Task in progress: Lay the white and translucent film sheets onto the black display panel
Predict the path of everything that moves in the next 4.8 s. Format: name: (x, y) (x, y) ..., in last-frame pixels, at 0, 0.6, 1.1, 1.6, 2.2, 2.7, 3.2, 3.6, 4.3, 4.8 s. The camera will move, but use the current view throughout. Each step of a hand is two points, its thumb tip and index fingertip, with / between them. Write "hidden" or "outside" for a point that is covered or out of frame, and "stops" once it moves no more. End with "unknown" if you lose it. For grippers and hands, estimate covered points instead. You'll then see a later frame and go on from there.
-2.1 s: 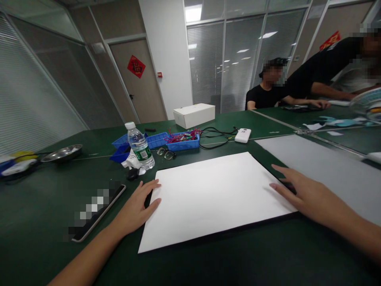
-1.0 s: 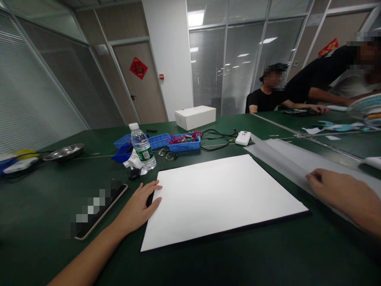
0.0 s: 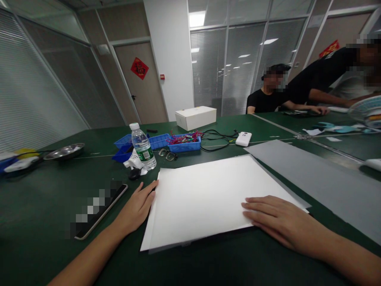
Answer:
translucent film sheet: (324, 179) (324, 179) (316, 164) (221, 195) (220, 200) (216, 199) (217, 199) (217, 196) (217, 196) (223, 192)
right hand: (261, 224)/(243, 215) (287, 182)/(293, 170) (304, 176)/(305, 171) (261, 217)/(245, 210) (261, 214)/(247, 200) (272, 190)/(275, 187) (269, 192)/(273, 184) (268, 234)/(249, 197) (289, 177)/(282, 172) (291, 189)/(286, 176)

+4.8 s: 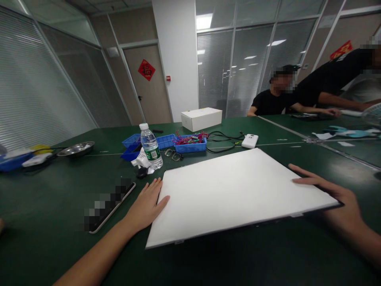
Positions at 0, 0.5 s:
black display panel: (250, 226) (243, 211)
left hand: (169, 196)/(164, 182) (161, 194)/(166, 177)
right hand: (302, 194)/(297, 180) (306, 187)/(303, 184)

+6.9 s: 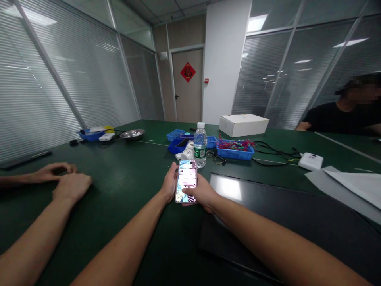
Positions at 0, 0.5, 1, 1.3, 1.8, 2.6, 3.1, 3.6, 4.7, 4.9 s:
right hand: (182, 190)/(186, 176) (183, 187)/(186, 170) (186, 184)/(187, 169) (190, 186)/(188, 168) (187, 189)/(188, 169) (187, 189)/(188, 169) (188, 189)/(187, 169) (190, 181)/(188, 168) (188, 188)/(187, 168) (188, 189)/(187, 169)

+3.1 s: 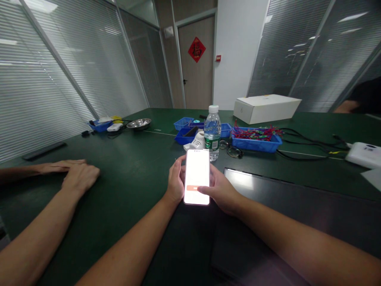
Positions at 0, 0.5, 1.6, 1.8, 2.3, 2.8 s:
right hand: (197, 193)/(196, 165) (200, 182)/(197, 164) (198, 191)/(196, 164) stops

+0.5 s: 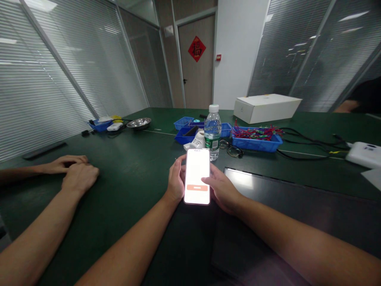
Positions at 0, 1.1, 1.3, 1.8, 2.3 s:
right hand: (200, 181)/(197, 163) (198, 191)/(196, 164) stops

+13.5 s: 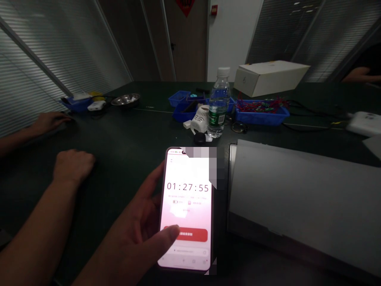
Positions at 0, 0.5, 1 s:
smartphone: (186, 208) (187, 207) (192, 215)
left hand: (184, 232)/(166, 165) (183, 234)/(165, 165) (182, 239)/(174, 168)

